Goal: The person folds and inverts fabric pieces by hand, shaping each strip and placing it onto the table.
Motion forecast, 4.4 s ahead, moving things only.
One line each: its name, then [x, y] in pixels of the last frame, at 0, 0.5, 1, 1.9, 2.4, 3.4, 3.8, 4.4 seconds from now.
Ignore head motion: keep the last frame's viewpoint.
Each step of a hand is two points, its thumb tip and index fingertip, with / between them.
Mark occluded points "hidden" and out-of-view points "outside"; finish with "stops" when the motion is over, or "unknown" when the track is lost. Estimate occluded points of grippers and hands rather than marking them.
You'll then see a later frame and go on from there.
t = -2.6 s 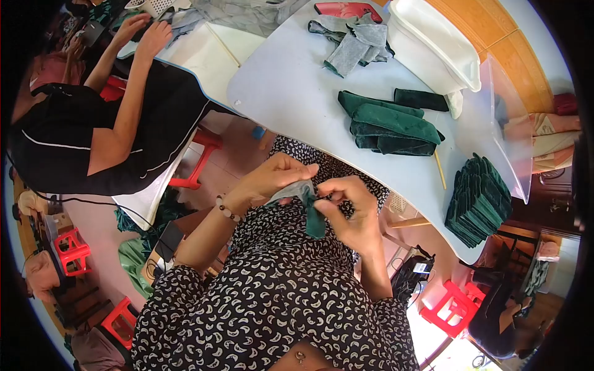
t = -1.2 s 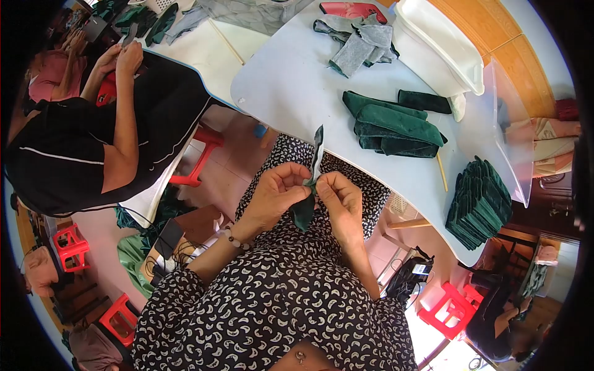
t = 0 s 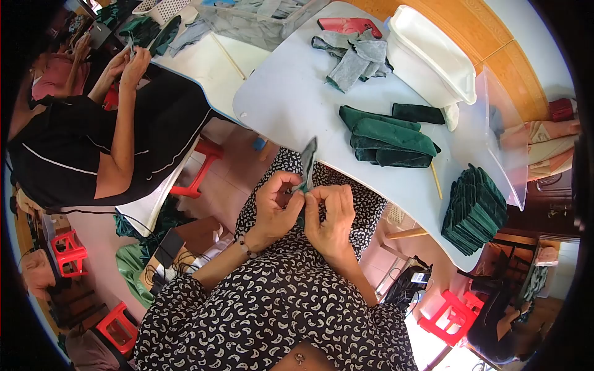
green velvet strip with grey backing: [305, 183] [313, 189] [331, 194] [331, 188] [320, 192] [316, 196] [313, 200] [315, 205]
left hand: [301, 193]/[300, 184] [312, 194]/[306, 188] [329, 196]/[323, 185] [326, 195]/[323, 183] [322, 197]/[316, 184] [313, 190]/[311, 182] [317, 197]/[314, 187] [318, 203]/[310, 193]
right hand: [311, 195]/[316, 196] [318, 195]/[327, 193] [339, 195]/[348, 195] [335, 194]/[344, 196] [327, 197]/[334, 193] [328, 198]/[334, 197] [316, 204]/[322, 204] [325, 198]/[330, 197]

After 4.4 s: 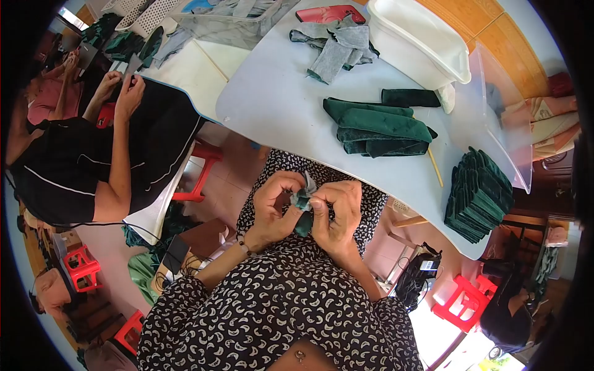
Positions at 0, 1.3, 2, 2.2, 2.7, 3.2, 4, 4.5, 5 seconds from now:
green velvet strip with grey backing: [303, 203] [295, 198] [293, 203] [294, 201] [304, 186] [312, 188] [315, 194] [318, 201] [320, 193]
left hand: [306, 201]/[298, 192] [297, 196]/[293, 187] [297, 198]/[294, 188] [298, 196]/[294, 187] [305, 186]/[300, 179] [314, 189]/[309, 182] [317, 193]/[318, 194] [306, 191]/[319, 192] [309, 191]/[319, 192]
right hand: [312, 196]/[317, 194] [301, 201]/[307, 191] [303, 199]/[306, 191] [303, 199]/[306, 190] [308, 193]/[316, 187] [318, 191]/[327, 190] [327, 184]/[325, 187] [331, 190]/[328, 190] [313, 202]/[332, 192]

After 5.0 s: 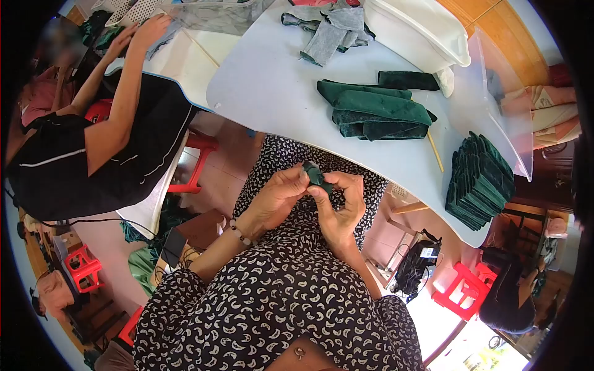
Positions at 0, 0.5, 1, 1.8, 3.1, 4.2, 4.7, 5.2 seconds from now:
green velvet strip with grey backing: [316, 178] [311, 183] [311, 180] [307, 176] [318, 170] [305, 173] stops
left hand: [304, 176]/[315, 177] [301, 180]/[311, 181] [307, 185]/[311, 186] [302, 175]/[299, 175] [308, 170]/[317, 170] [302, 173]/[310, 170] [297, 165]/[312, 158] [299, 168]/[311, 175]
right hand: [309, 188]/[328, 177] [323, 177]/[325, 178] [319, 175]/[323, 178] [312, 175]/[316, 174] [315, 181]/[326, 176] [312, 182]/[319, 178] [306, 180]/[314, 177] [310, 179]/[319, 180]

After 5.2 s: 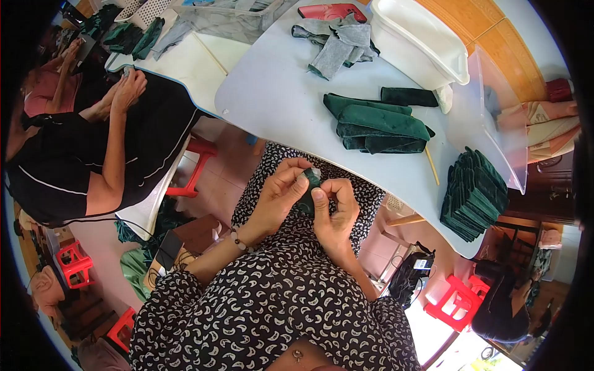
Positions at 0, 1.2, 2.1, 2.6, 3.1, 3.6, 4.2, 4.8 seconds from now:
green velvet strip with grey backing: [309, 185] [300, 179] [269, 177] [280, 159] [282, 156] [287, 144] [279, 110] [392, 25]
left hand: [303, 178]/[314, 185] [268, 160]/[272, 160] [249, 153]/[246, 141] [253, 150]/[252, 144] [261, 155]/[259, 145] [253, 140]/[253, 133] [261, 107]/[251, 100] [348, 38]/[368, 36]
right hand: [313, 189]/[321, 190] [338, 186]/[336, 201] [289, 199]/[297, 199] [335, 169]/[330, 170] [336, 174]/[336, 179] [338, 170]/[341, 172] [314, 132]/[317, 125] [407, 106]/[403, 107]

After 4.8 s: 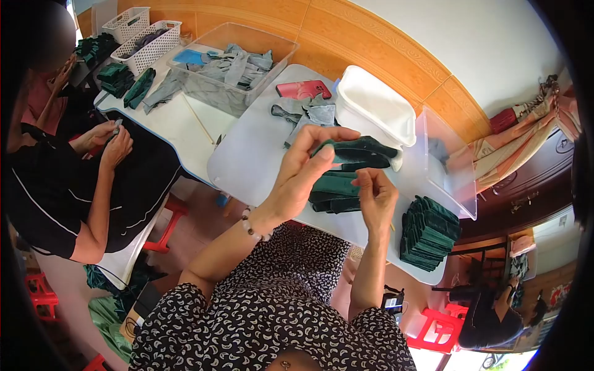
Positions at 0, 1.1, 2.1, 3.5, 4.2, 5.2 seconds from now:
green velvet strip with grey backing: [356, 150] [318, 191] stops
grey inside-out fabric strip: [303, 127] [300, 133] [306, 199] [265, 230] [288, 234] [276, 222]
left hand: [331, 145]/[340, 138] [299, 188]/[297, 183] [266, 208]/[276, 200] [253, 215]/[254, 201] [282, 234]/[281, 227] [278, 230]/[272, 220]
right hand: [362, 174]/[359, 174] [300, 151]/[299, 140] [361, 184]/[358, 181] [284, 242]/[283, 241] [280, 240]/[291, 239] [283, 228]/[286, 228]

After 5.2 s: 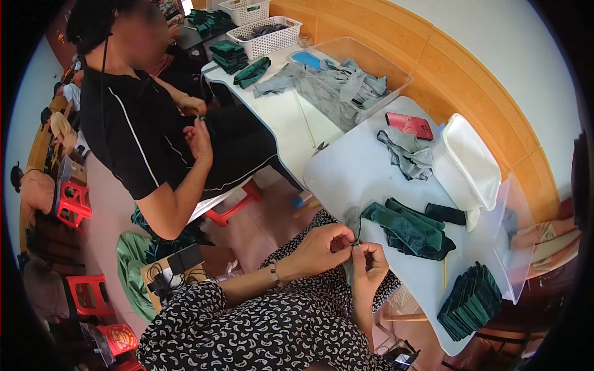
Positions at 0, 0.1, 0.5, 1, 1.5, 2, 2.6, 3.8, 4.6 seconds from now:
grey inside-out fabric strip: [353, 241] [354, 241] [349, 239] [355, 244] [352, 241] [361, 247] [357, 244] [352, 253] [359, 244]
right hand: [357, 249]/[358, 250] [354, 249]/[356, 250] [343, 251]/[348, 249] [357, 254]/[357, 254] [360, 250]/[360, 250] [356, 255]/[362, 254] [355, 253]/[358, 254] [454, 356]/outside [364, 255]/[369, 251]

